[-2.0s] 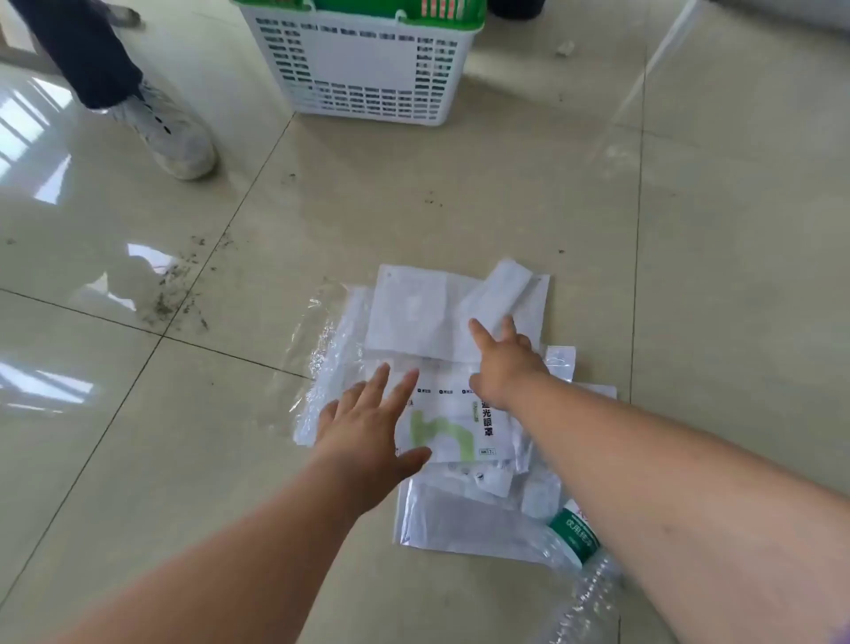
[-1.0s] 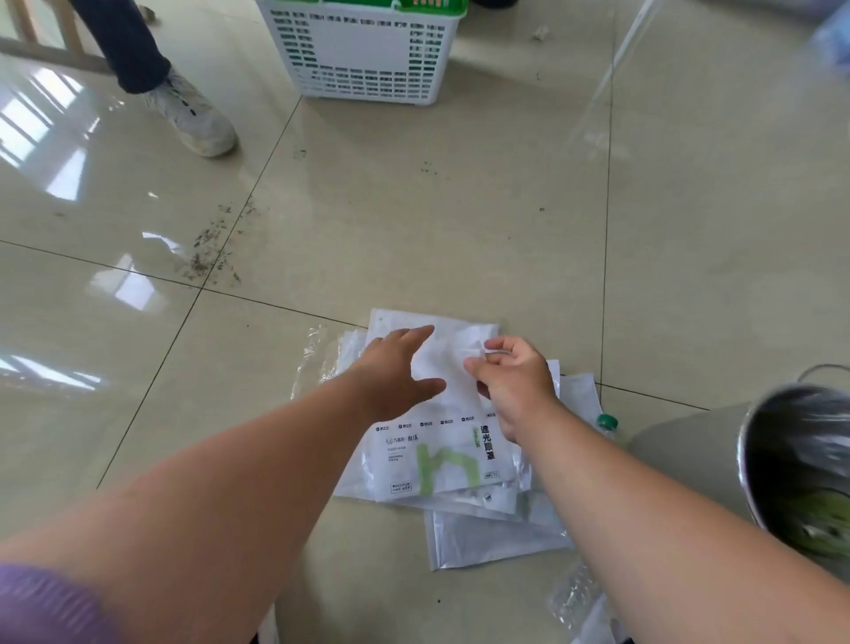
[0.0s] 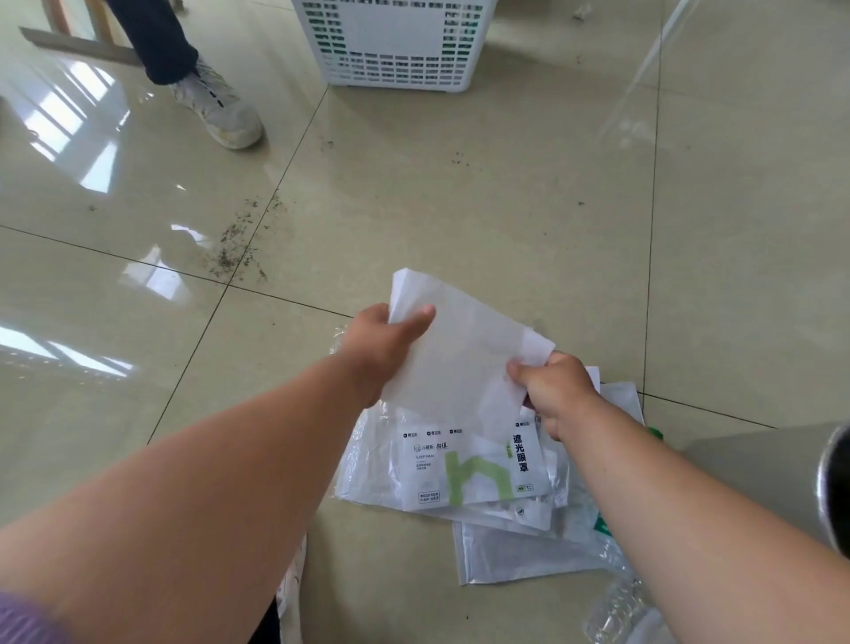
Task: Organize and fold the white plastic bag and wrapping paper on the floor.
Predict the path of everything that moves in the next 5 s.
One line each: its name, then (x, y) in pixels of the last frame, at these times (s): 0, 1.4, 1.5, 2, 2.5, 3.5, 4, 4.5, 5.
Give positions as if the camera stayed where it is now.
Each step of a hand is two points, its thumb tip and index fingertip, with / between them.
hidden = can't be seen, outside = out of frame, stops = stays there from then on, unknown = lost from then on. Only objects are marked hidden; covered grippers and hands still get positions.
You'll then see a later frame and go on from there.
white tissue sheet: (458, 356) (354, 380) (353, 380) (388, 322) hidden hidden hidden hidden hidden
small white paper pouch: hidden (474, 343) (479, 338) (395, 329) (369, 377) (352, 419) (383, 397) (377, 414) (373, 415)
clear plastic sleeve with printed label: hidden hidden hidden (481, 376) (488, 390) (381, 389) (387, 369) (378, 379) (373, 374)
clear plastic sleeve with white sticker: hidden hidden hidden (469, 334) (469, 334) (478, 334) (515, 331) (371, 340) (364, 336)
white packet with green logo: (473, 462) (473, 462) (473, 462) (473, 462) (473, 462) (473, 462) (473, 462) (444, 480) (473, 460)
left hand: (438, 315)/(424, 327) (330, 356)/(317, 344) (335, 361)/(312, 323) (425, 349)/(372, 293) (345, 381)/(325, 291) (351, 383)/(354, 345) (364, 369)/(386, 324) (359, 375)/(370, 333) (352, 368)/(359, 322)
right hand: (506, 367)/(508, 363) (494, 397)/(504, 412) (489, 384)/(500, 414) (411, 419)/(400, 383) (484, 459)/(519, 409) (472, 405)/(503, 356) (519, 368)/(515, 364) (462, 514)/(461, 427) (480, 519)/(512, 452)

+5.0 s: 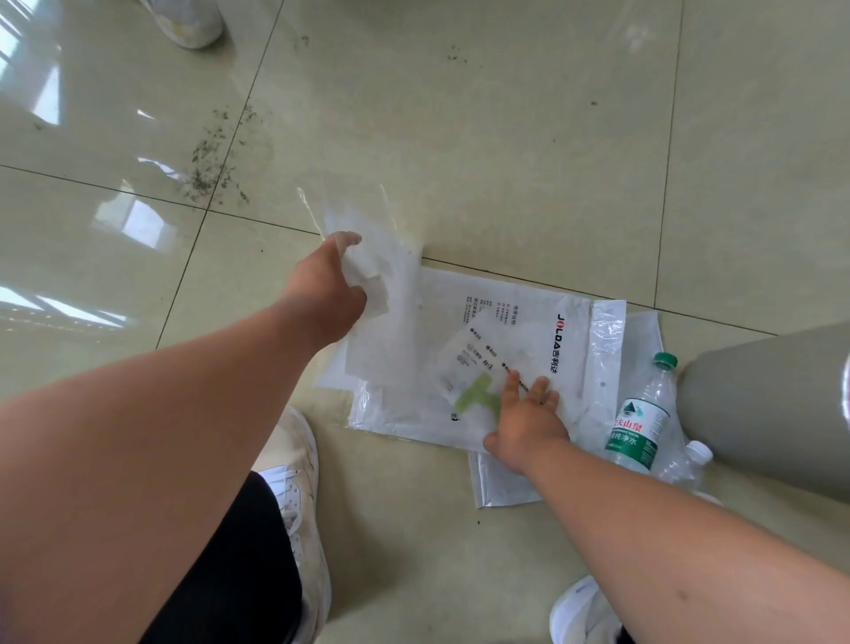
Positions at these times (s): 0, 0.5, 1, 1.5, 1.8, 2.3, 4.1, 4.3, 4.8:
clear plastic sleeve with printed label: (375, 289) (403, 312) hidden hidden hidden hidden hidden hidden hidden
clear plastic sleeve with white sticker: (361, 252) (398, 274) hidden hidden hidden hidden hidden hidden hidden
white packet with green logo: (481, 378) (508, 311) (403, 260) (374, 303) (385, 293) hidden (404, 220) (372, 211) (314, 154)
snack wrapper with orange picture: hidden (475, 340) (475, 340) (476, 345) (489, 273) (375, 283) (409, 291) (389, 289) (334, 230)
large frosted printed plastic bag: (489, 356) (489, 356) (489, 356) (489, 356) (489, 356) (497, 362) (459, 349) (441, 335) (406, 284)
white plastic bag: (531, 485) (531, 485) (531, 485) (531, 485) (531, 485) (531, 485) (531, 485) (531, 485) (572, 351)
left hand: (351, 287)/(355, 237) (387, 305)/(394, 252) (396, 312)/(400, 283) (346, 302)/(371, 275) (411, 276)/(395, 279) (360, 292)/(359, 221) (386, 315)/(388, 319) (376, 308)/(371, 301) (301, 238)/(293, 220)
right hand: (489, 435)/(519, 371) (510, 333)/(506, 359) (388, 341)/(386, 322) (481, 368)/(490, 361) (500, 296)/(490, 301) (490, 442)/(478, 375) (427, 371)/(422, 365) (441, 405)/(455, 350) (523, 386)/(547, 352)

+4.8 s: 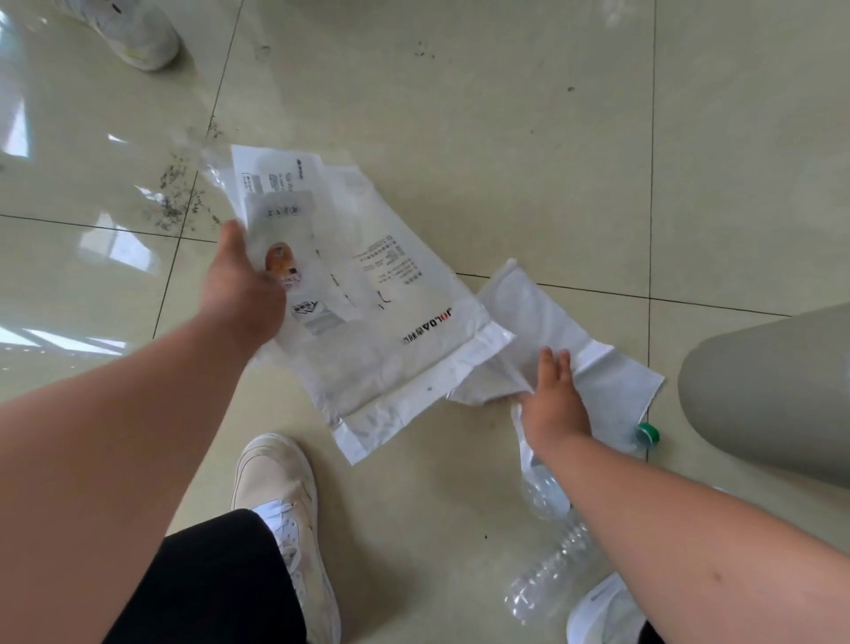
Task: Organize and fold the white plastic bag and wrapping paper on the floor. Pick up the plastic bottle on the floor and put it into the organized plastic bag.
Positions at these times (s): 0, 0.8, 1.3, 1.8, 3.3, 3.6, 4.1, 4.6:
large frosted printed plastic bag: (379, 312) (496, 306) (425, 391) (402, 404) (413, 465) (414, 478) (438, 410) (399, 510)
white plastic bag: (564, 359) (420, 296) (412, 263) (466, 351) (475, 366) (472, 378) (461, 296) (462, 416)
green-label water bottle: (551, 485) (551, 485) (538, 543) (532, 311) (426, 305) (421, 310) (376, 244) (419, 315)
clear white-capped bottle: (551, 574) (551, 574) (551, 574) (551, 574) (551, 574) (579, 605) (589, 393) (590, 585)
left hand: (273, 264)/(262, 247) (420, 312)/(407, 273) (331, 284)/(360, 298) (385, 285)/(420, 308) (449, 324)/(424, 296) (452, 323)/(418, 296) (404, 253)/(359, 249) (434, 340)/(418, 307)
right hand: (520, 392)/(543, 354) (409, 314)/(423, 287) (541, 546)/(508, 519) (537, 348)/(498, 282) (572, 597)/(552, 537) (590, 600)/(558, 539) (526, 375)/(546, 368) (575, 555)/(550, 512)

